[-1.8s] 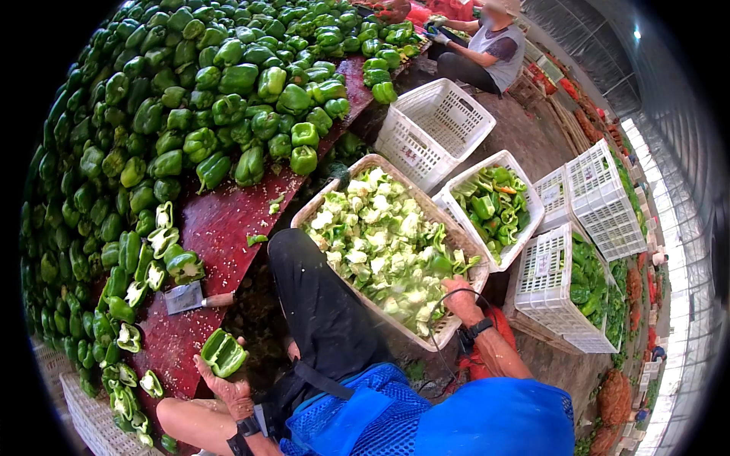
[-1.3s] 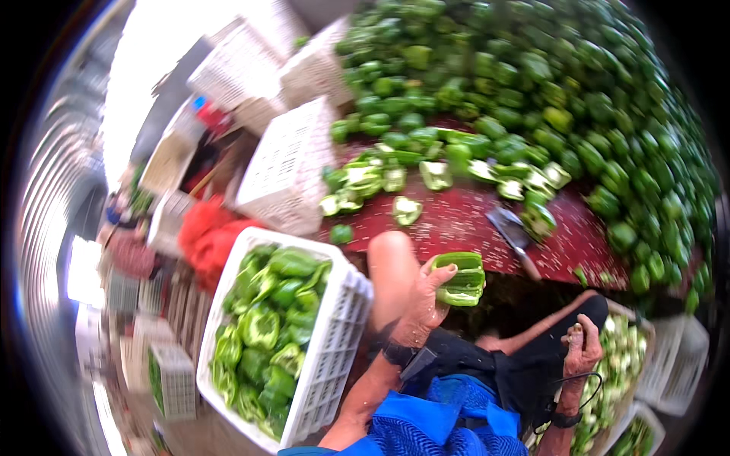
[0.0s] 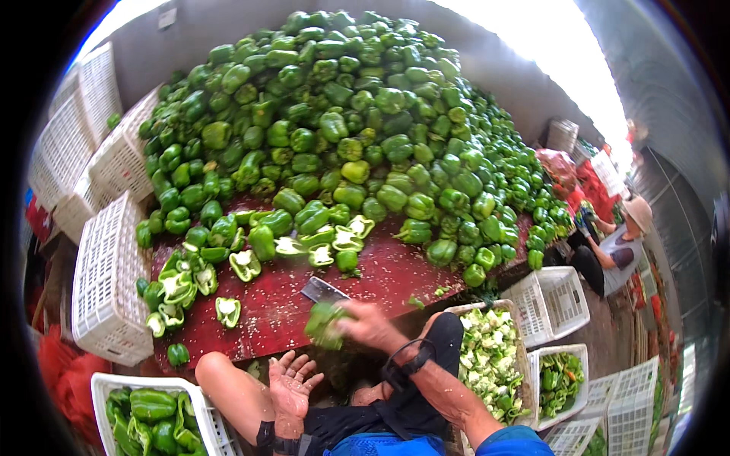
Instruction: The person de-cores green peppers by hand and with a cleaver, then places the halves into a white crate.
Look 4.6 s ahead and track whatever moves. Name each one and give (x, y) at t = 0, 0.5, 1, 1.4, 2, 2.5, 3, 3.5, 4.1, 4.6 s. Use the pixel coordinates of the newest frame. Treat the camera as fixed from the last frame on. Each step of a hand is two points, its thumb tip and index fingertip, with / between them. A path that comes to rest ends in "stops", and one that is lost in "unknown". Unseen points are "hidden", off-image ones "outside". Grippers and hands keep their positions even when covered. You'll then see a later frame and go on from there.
green pepper half: (325, 325) (307, 374) (307, 376) (304, 377) (310, 373) (301, 366) (309, 346) (306, 364) (244, 390) (184, 408)
left hand: (272, 359)/(296, 353) (293, 362)/(301, 356) (302, 363)/(302, 354) (291, 368)/(293, 355) (297, 365)/(292, 355) (296, 365)/(311, 349) (266, 360)/(294, 339) (274, 360)/(299, 341) (270, 392)/(231, 372) (197, 414)/(179, 402)
right hand: (339, 324)/(333, 313) (311, 375)/(318, 363) (313, 368)/(317, 365) (317, 357)/(314, 359) (488, 317)/(487, 312) (309, 379)/(308, 348) (318, 350)/(314, 334) (328, 352)/(328, 353) (313, 349)/(315, 353) (311, 347)/(313, 352)

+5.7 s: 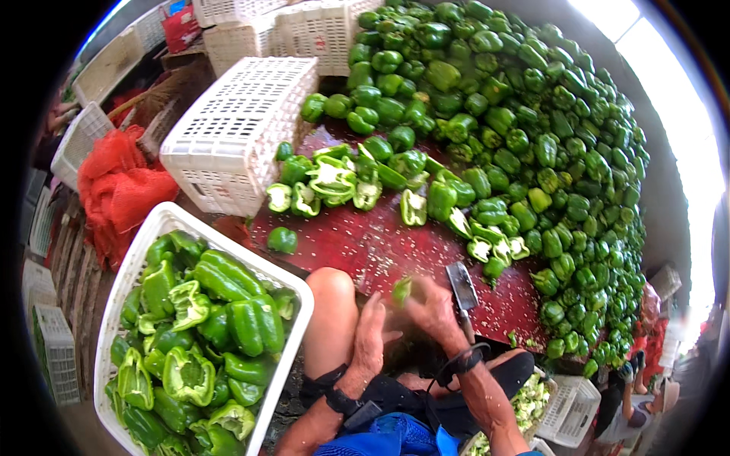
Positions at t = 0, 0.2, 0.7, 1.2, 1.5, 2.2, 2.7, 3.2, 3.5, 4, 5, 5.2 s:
green pepper half: (401, 291) (399, 322) (405, 331) (411, 340) (423, 352) (416, 347) (432, 348) (445, 353) (429, 364) (431, 362) (196, 307) (196, 307)
left hand: (379, 308)/(383, 297) (405, 319)/(402, 311) (392, 318)/(399, 311) (385, 313)/(410, 319) (406, 324)/(415, 334) (396, 317)/(401, 327) (412, 345)/(419, 333) (403, 331)/(406, 330) (412, 340)/(410, 339) (414, 342)/(408, 340) (416, 350)/(419, 328) (408, 345)/(402, 323)
right hand: (402, 297)/(407, 287) (396, 328)/(406, 323) (415, 324)/(411, 318) (528, 370)/(525, 368) (441, 364)/(445, 361) (431, 339)/(413, 348) (421, 358)/(428, 340) (439, 354)/(430, 347) (430, 352)/(421, 349) (436, 342)/(427, 336) (416, 266)/(415, 260) (428, 226)/(427, 218)

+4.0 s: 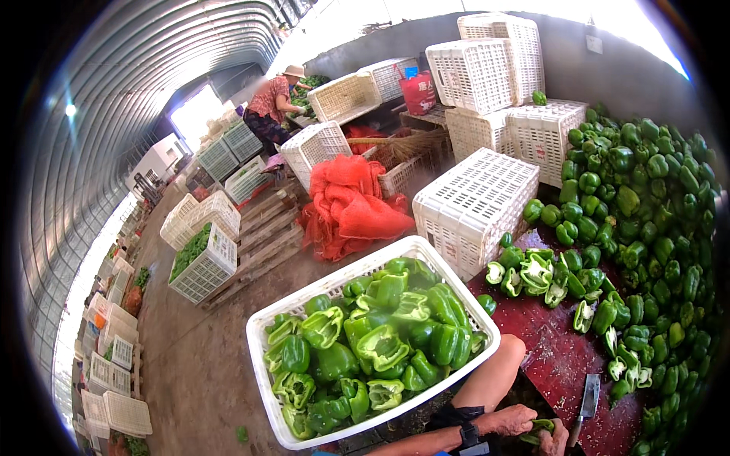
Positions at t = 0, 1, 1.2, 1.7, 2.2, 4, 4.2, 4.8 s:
green pepper half: (538, 431) (417, 309) stops
green pepper half: (584, 316) (584, 316) (584, 316) (569, 330) hidden (517, 405) (526, 403) (518, 400)
left hand: (530, 425)/(526, 422) (529, 430)/(541, 414) (526, 423)/(532, 405) (526, 417)/(529, 406) (532, 399)/(539, 398) (525, 390)/(535, 386) stops
right hand: (545, 432)/(542, 425) (565, 361)/(566, 356) (586, 337)/(587, 329) (571, 326)/(575, 328) (528, 409)/(528, 400) (555, 409)/(545, 410) (530, 411)/(529, 411) (515, 419)/(514, 418)

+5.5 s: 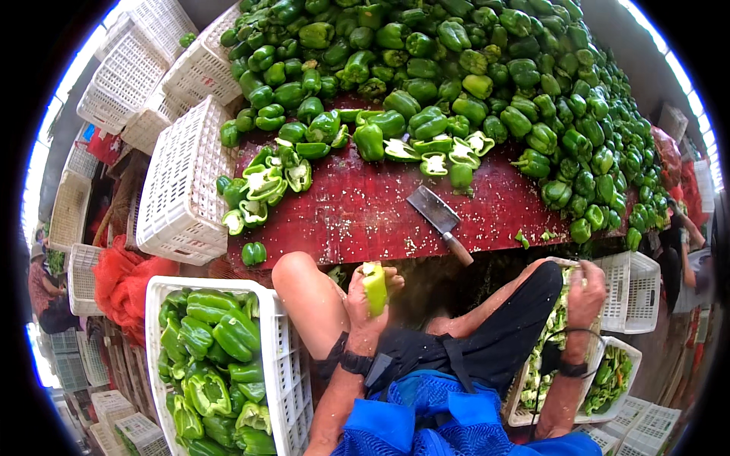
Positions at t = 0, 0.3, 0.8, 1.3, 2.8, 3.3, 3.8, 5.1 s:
green pepper half: (374, 288) (365, 291) (378, 225) (383, 235) (162, 307) stops
green pepper half: (433, 164) (433, 164) (433, 164) (433, 164) (434, 165) (399, 176) (367, 278) (378, 282)
left hand: (363, 277)/(373, 264) (361, 283)/(387, 264) (379, 278)/(378, 271) (399, 271)/(401, 265) (395, 286)/(399, 281) (389, 279)/(393, 274) (365, 279)/(367, 270) (373, 280)/(377, 278)
right hand: (566, 272)/(571, 262) (377, 309)/(384, 277) (393, 237)/(397, 212) (392, 229)/(392, 215) (419, 170)/(441, 165) (400, 182)/(406, 176) (376, 286)/(378, 276) (371, 287)/(381, 287)

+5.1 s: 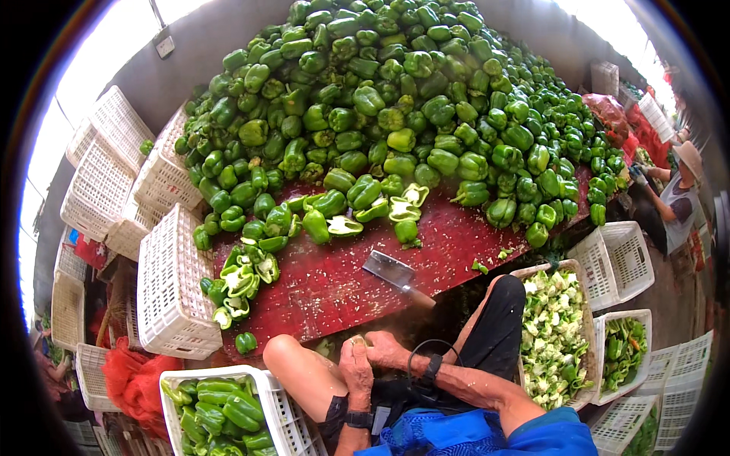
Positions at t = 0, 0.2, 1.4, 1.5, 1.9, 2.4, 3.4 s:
white pepper core: hidden hidden (376, 350) (377, 349) (380, 336) (540, 315) hidden
left hand: (354, 343)/(359, 340) (353, 344)/(358, 342) (348, 340)/(360, 340) (347, 339)/(360, 339) (333, 340)/(346, 337) (341, 338)/(346, 327) (332, 339)/(351, 322)
right hand: (356, 349)/(367, 347) (356, 350)/(368, 350) (379, 352)/(374, 347) (383, 350)/(375, 348) (392, 330)/(381, 325) (523, 308)/(522, 306) (367, 332)/(367, 314)

